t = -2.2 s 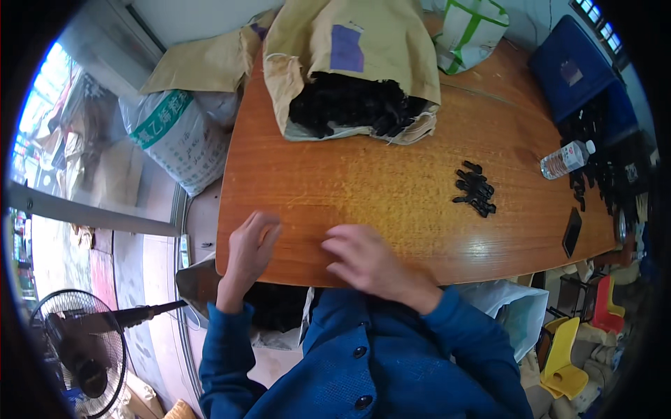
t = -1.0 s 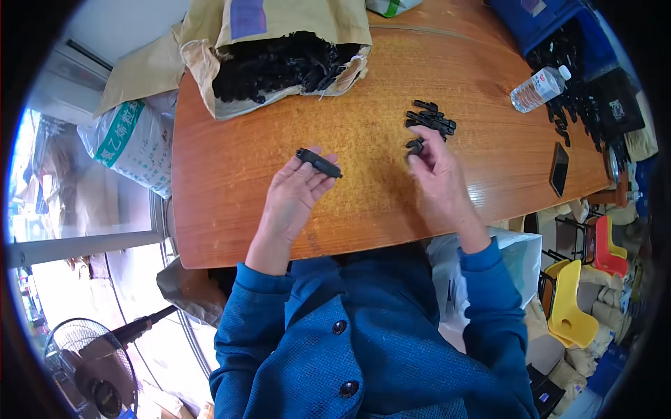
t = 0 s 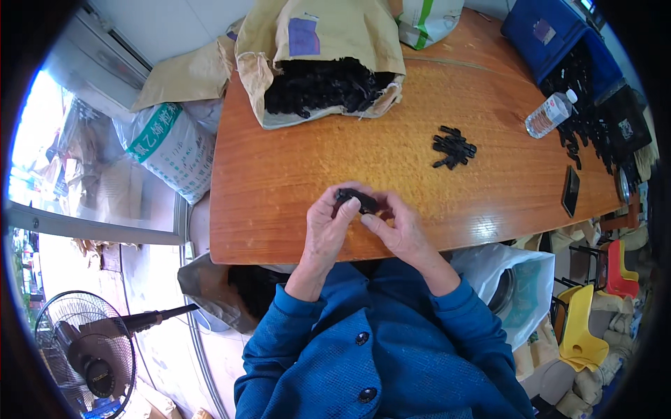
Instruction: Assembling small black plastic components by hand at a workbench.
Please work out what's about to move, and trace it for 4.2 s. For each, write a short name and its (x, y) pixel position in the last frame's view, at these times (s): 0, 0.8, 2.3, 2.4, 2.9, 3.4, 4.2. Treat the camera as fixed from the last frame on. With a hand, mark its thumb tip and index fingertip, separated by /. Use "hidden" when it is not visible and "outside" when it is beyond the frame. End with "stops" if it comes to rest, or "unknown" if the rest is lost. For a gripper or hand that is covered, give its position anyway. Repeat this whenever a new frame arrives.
black plastic clip body: (355, 199) (304, 165) (289, 176) stops
black plastic clip body: hidden hidden (357, 180) (354, 185) (354, 188) (328, 172) (328, 172)
small black plastic insert: hidden (435, 150) (384, 198) (377, 196) hidden hidden hidden
small black plastic insert: hidden hidden hidden hidden hidden (454, 142) (437, 133)
left hand: (358, 199)/(360, 187) (318, 157)/(312, 155) (367, 187)/(367, 171) (365, 187)/(366, 174) (359, 177)/(363, 169) (332, 130)/(336, 117) (370, 100)/(368, 98)
right hand: (365, 213)/(377, 197) (433, 162)/(432, 143) (371, 194)/(372, 192) (369, 195)/(373, 190) (354, 197)/(357, 192) (429, 170)/(433, 157) (436, 144)/(444, 135)

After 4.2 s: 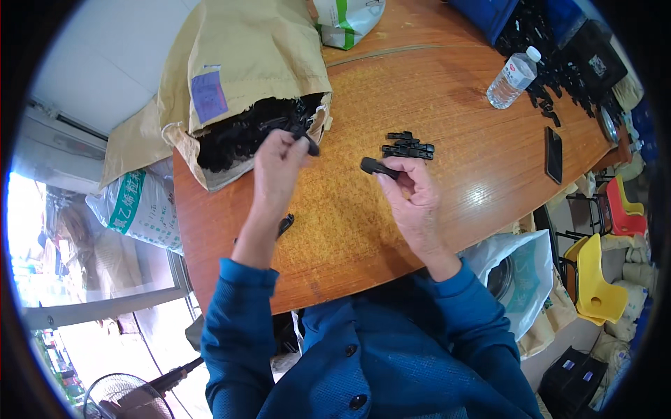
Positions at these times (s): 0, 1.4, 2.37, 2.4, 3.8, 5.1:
black plastic clip body: (305, 140) (322, 218) (313, 219) stops
black plastic clip body: hidden hidden hidden hidden (322, 216) (310, 195)
left hand: (299, 144)/(296, 144) (317, 219)/(318, 207) (310, 215)/(301, 204) (308, 204)/(299, 191) (321, 232)/(315, 214) (311, 206)/(307, 194)
right hand: (379, 180)/(385, 168) (324, 229)/(329, 229) (359, 205)/(366, 189) (367, 194)/(373, 178) (332, 231)/(327, 226) (373, 213)/(375, 191)

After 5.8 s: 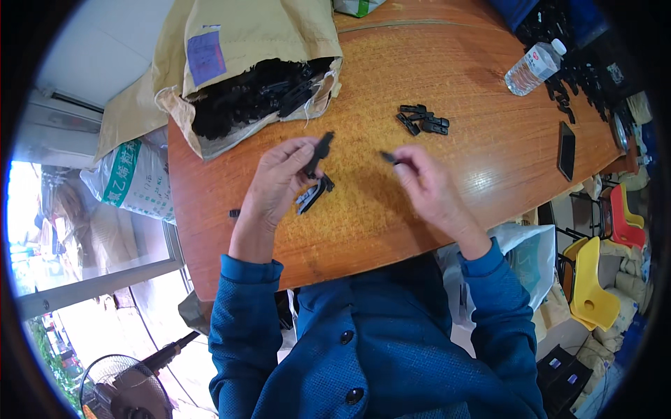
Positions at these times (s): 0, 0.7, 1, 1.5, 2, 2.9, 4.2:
black plastic clip body: (319, 153) (345, 203) (339, 196) (332, 186) (335, 183) (307, 212) (307, 212)
black plastic clip body: hidden hidden hidden hidden hidden (299, 107) (319, 196)
small black plastic insert: (390, 158) (361, 194) (349, 195) hidden hidden hidden hidden
left hand: (307, 145)/(319, 142) (350, 219)/(339, 189) (344, 206)/(338, 182) (333, 189)/(329, 169) (332, 174)/(333, 160) (288, 130)/(288, 117) (332, 200)/(334, 188)
right hand: (401, 169)/(397, 158) (361, 216)/(356, 208) (354, 209)/(352, 204) (340, 198)/(348, 178) (342, 189)/(348, 181) (400, 132)/(400, 123) (348, 216)/(346, 210)

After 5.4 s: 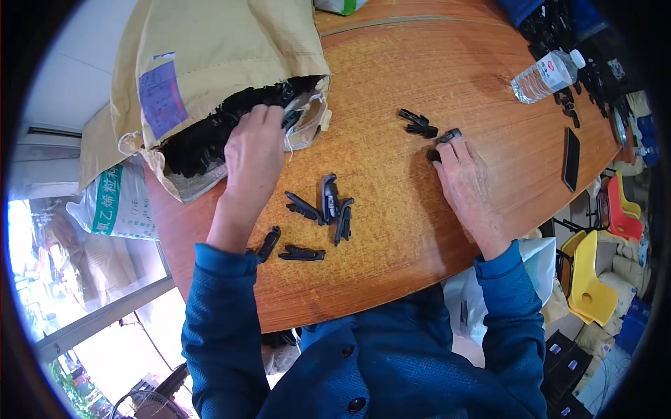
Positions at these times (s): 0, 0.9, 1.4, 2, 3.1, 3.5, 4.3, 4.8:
black plastic clip body: (290, 118) (332, 270) (344, 252) (339, 227) (350, 220) stops
black plastic clip body: hidden hidden hidden hidden (267, 184) (330, 231) (327, 239) (336, 239)
small black plastic insert: (434, 155) (352, 361) hidden hidden hidden hidden hidden hidden
small black plastic insert: (449, 136) (449, 136) (449, 136) (449, 136) (428, 178) (354, 279) hidden hidden
left hand: (277, 131)/(277, 120) (327, 278)/(345, 267) (347, 269)/(344, 248) (330, 234)/(330, 222) (252, 223)/(246, 223) (339, 290)/(319, 262) (335, 282)/(326, 258) (327, 264)/(325, 244)
right hand: (441, 164)/(442, 148) (362, 293)/(355, 297) (353, 288)/(365, 259) (334, 253)/(344, 240) (442, 171)/(442, 166) (368, 290)/(366, 274) (352, 287)/(344, 271) (334, 269)/(342, 256)

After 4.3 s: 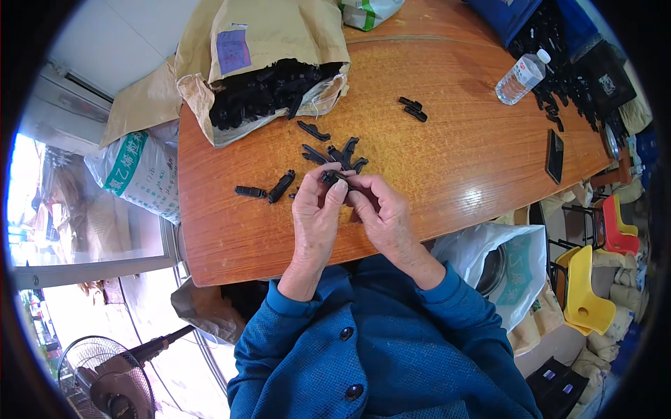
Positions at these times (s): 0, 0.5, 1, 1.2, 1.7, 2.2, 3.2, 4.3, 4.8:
black plastic clip body: (335, 179) (342, 189) (347, 216) stops
black plastic clip body: (313, 131) (313, 131) (313, 131) (321, 132) (344, 148) (342, 179) (371, 174) (395, 187) (395, 187)
black plastic clip body: hidden (294, 103) (294, 103) (294, 103) (294, 103) (294, 103) (294, 103) (330, 159) (337, 178)
small black plastic insert: (415, 113) (415, 113) (415, 113) (410, 110) (356, 136) hidden hidden hidden hidden
small black plastic insert: (410, 104) (410, 104) (410, 104) (410, 104) (410, 104) (410, 104) (410, 104) (347, 168) hidden
left hand: (342, 184)/(337, 167) (337, 172)/(337, 159) (305, 132)/(311, 118) (306, 124)/(316, 116) (335, 143)/(336, 144) (346, 190)/(346, 179) (315, 131)/(307, 118) (334, 168)/(329, 145) (339, 182)/(339, 162)
right hand: (355, 191)/(350, 178) (340, 189)/(348, 183) (416, 116)/(420, 103) (418, 113)/(418, 105) (363, 142)/(364, 131) (361, 198)/(362, 189) (374, 169)/(384, 158) (353, 174)/(357, 167) (351, 196)/(356, 177)

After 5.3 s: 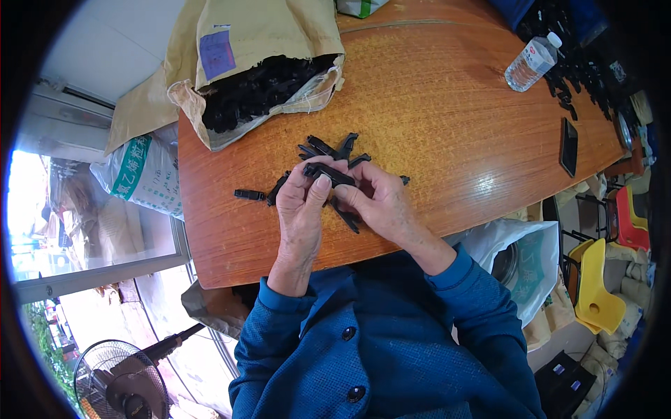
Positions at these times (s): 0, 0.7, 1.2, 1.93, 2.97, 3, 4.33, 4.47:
black plastic clip body: (301, 195) (301, 195) (306, 209) hidden hidden hidden hidden hidden
black plastic clip body: (348, 219) (348, 219) (336, 227) hidden hidden hidden hidden hidden
black plastic clip body: (404, 180) (404, 180) (358, 199) hidden hidden hidden hidden hidden
open white-lined sack of black parts: (220, 308) (220, 308) (220, 308) (220, 308) (220, 308) (220, 308) (218, 354) (216, 354)
left hand: (327, 178)/(331, 161) (277, 185)/(264, 164) (314, 181)/(308, 156) (230, 277)/(227, 266) (245, 338)/(228, 341) (249, 341)/(232, 346) (288, 367)/(307, 366) (288, 368)/(309, 368)
right hand: (335, 193)/(343, 187) (390, 212)/(369, 151) (342, 227)/(317, 171) (264, 293)/(232, 271) (312, 331)/(295, 308) (306, 326)/(290, 301) (259, 298)/(256, 284) (258, 295)/(254, 282)

